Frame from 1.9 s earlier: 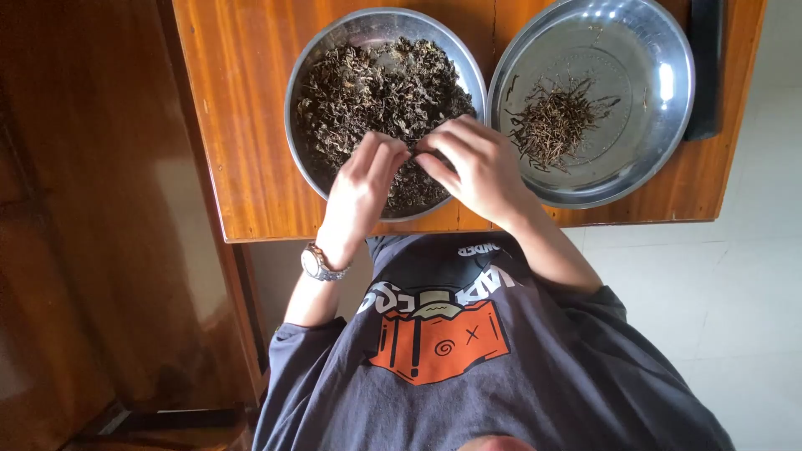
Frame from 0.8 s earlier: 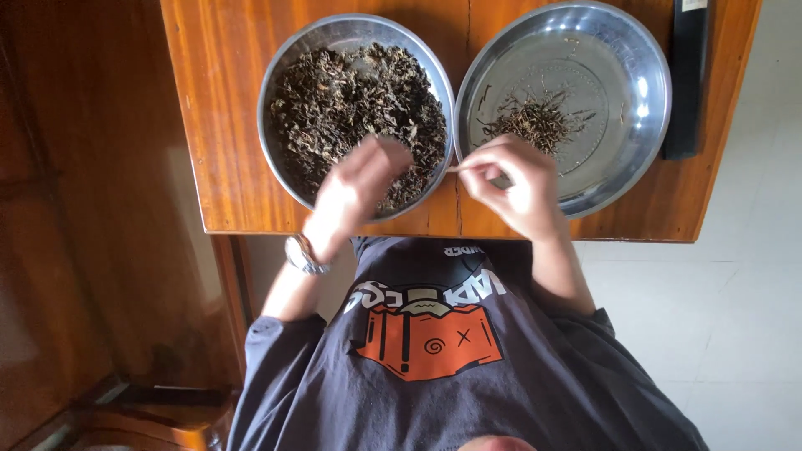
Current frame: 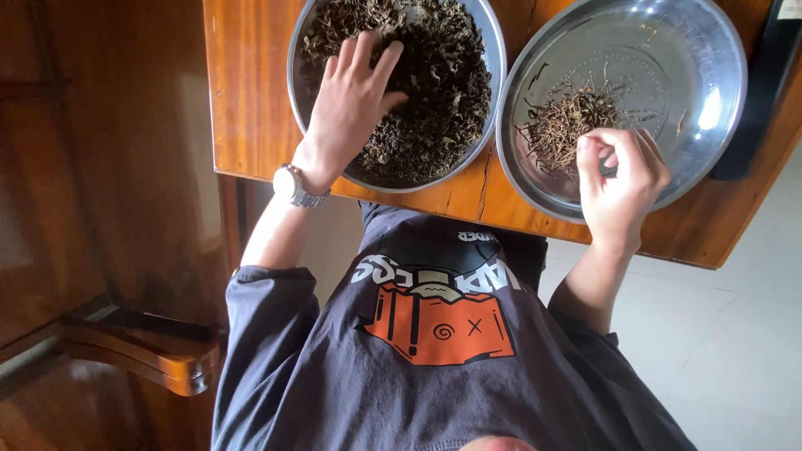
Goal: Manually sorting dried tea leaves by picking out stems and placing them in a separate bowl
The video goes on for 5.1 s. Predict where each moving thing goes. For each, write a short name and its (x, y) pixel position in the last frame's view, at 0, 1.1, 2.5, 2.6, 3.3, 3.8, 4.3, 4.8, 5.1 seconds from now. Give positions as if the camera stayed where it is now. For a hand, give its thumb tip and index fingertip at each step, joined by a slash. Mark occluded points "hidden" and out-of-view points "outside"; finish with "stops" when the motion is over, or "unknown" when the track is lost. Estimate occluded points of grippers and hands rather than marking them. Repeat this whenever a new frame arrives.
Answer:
left hand: (405, 93)/(396, 42) (427, 145)/(422, 66) (359, 81)/(372, 82) (354, 85)/(372, 82) (402, 95)/(404, 83) (396, 94)/(409, 92) (405, 97)/(416, 99) (399, 106)/(408, 97) (401, 116)/(406, 112)
right hand: (591, 133)/(588, 140) (559, 140)/(558, 147) (552, 143)/(549, 150) (548, 145)/(547, 151) (525, 141)/(529, 146) (527, 148)/(532, 152) (524, 150)/(529, 152) (522, 152)/(524, 152) (457, 142)/(463, 133)

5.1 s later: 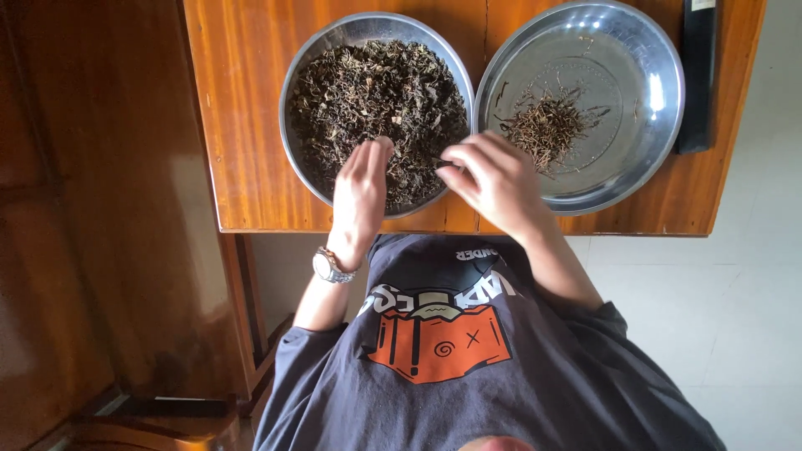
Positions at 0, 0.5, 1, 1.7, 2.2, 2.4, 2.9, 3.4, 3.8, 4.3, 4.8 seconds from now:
dried tea sprig: hidden (394, 168) (422, 174) hidden hidden hidden hidden hidden hidden hidden hidden
left hand: (386, 152)/(391, 149) (390, 175)/(393, 176) (424, 192)/(422, 191) (432, 172)/(402, 155) (389, 146)/(385, 134) (395, 149)/(385, 125) (385, 151)/(401, 149) (402, 159)/(396, 168) (408, 179)/(401, 182) (390, 172)/(377, 159) (392, 165)/(393, 158)
right hand: (442, 165)/(446, 157) (390, 176)/(399, 168) (423, 185)/(427, 183) (547, 141)/(563, 153) (538, 143)/(549, 154) (539, 145)/(548, 154) (532, 148)/(541, 153) (472, 163)/(476, 160) (409, 181)/(416, 175) (461, 158)/(465, 153) (424, 167)/(425, 163)

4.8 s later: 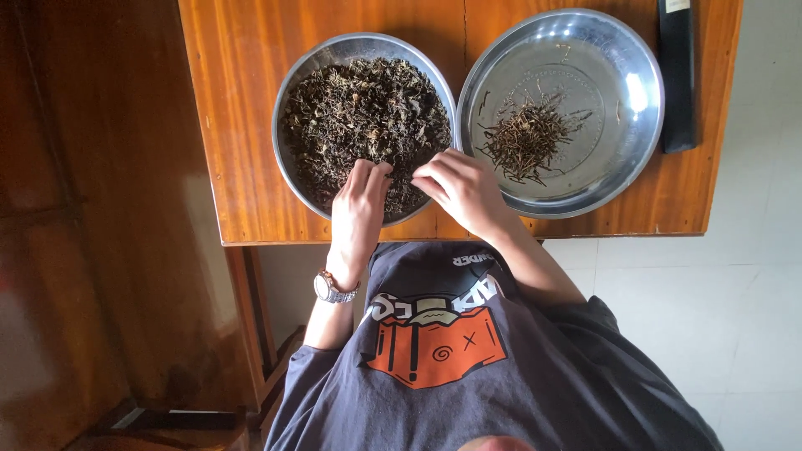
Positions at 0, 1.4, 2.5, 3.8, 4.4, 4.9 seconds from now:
left hand: (387, 179)/(388, 172) (355, 167)/(361, 178) (394, 182)/(390, 181) (367, 165)/(359, 170) (381, 145)/(371, 121) (349, 121)/(342, 84)
right hand: (418, 179)/(418, 176) (432, 186)/(437, 180) (398, 178)/(400, 184) (547, 144)/(559, 148) (541, 149)/(549, 152) (538, 147)/(545, 151)

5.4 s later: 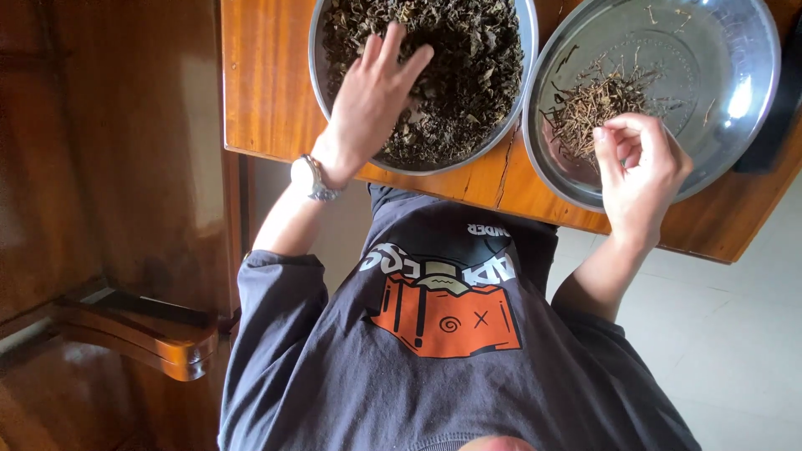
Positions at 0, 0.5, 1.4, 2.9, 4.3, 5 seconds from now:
left hand: (389, 88)/(425, 46) (409, 41)/outside (410, 61)/(414, 48) (433, 65)/(425, 62) (396, 94)/(389, 99) (374, 53)/(371, 56)
right hand: (603, 123)/(609, 130) (599, 124)/(605, 131) (590, 125)/(596, 132) (538, 113)/(546, 116) (604, 117)/(603, 127) (621, 124)/(625, 154)

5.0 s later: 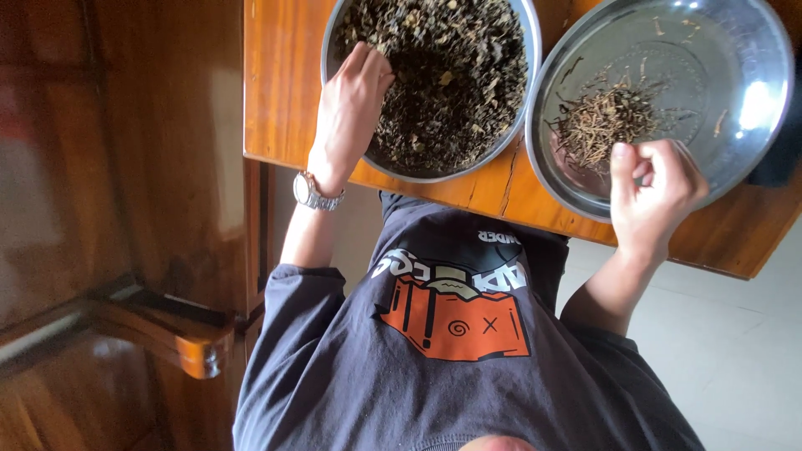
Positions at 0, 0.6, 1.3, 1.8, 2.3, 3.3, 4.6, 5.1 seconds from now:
left hand: (386, 72)/(383, 75) (441, 134)/(439, 135) (455, 144)/(456, 139) (393, 127)/(384, 120) (393, 97)/(389, 100) (419, 131)/(425, 132) (417, 118)/(405, 80) (435, 102)/(428, 46)
right hand: (626, 140)/(631, 170) (466, 132)/(471, 134) (467, 139)/(471, 141) (625, 133)/(623, 136) (623, 137)/(621, 140) (438, 136)/(448, 130) (601, 137)/(603, 133) (607, 138)/(607, 140)

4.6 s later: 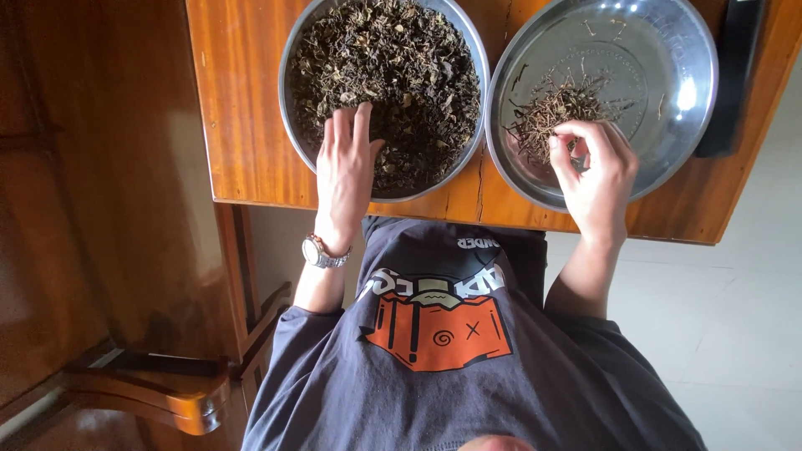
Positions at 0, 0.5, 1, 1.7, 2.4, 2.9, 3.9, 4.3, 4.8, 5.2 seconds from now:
left hand: (382, 139)/(365, 105) (398, 121)/(381, 71) (393, 110)/(384, 89) (366, 70)/(350, 35) (392, 98)/(380, 70) (386, 83)/(377, 74) (368, 78)/(361, 67) (361, 76)/(372, 78) (341, 86)/(368, 77) (377, 86)/(371, 72)
right hand: (558, 133)/(558, 130) (563, 134)/(563, 136) (559, 137)/(559, 139) (555, 140)/(556, 141) stops

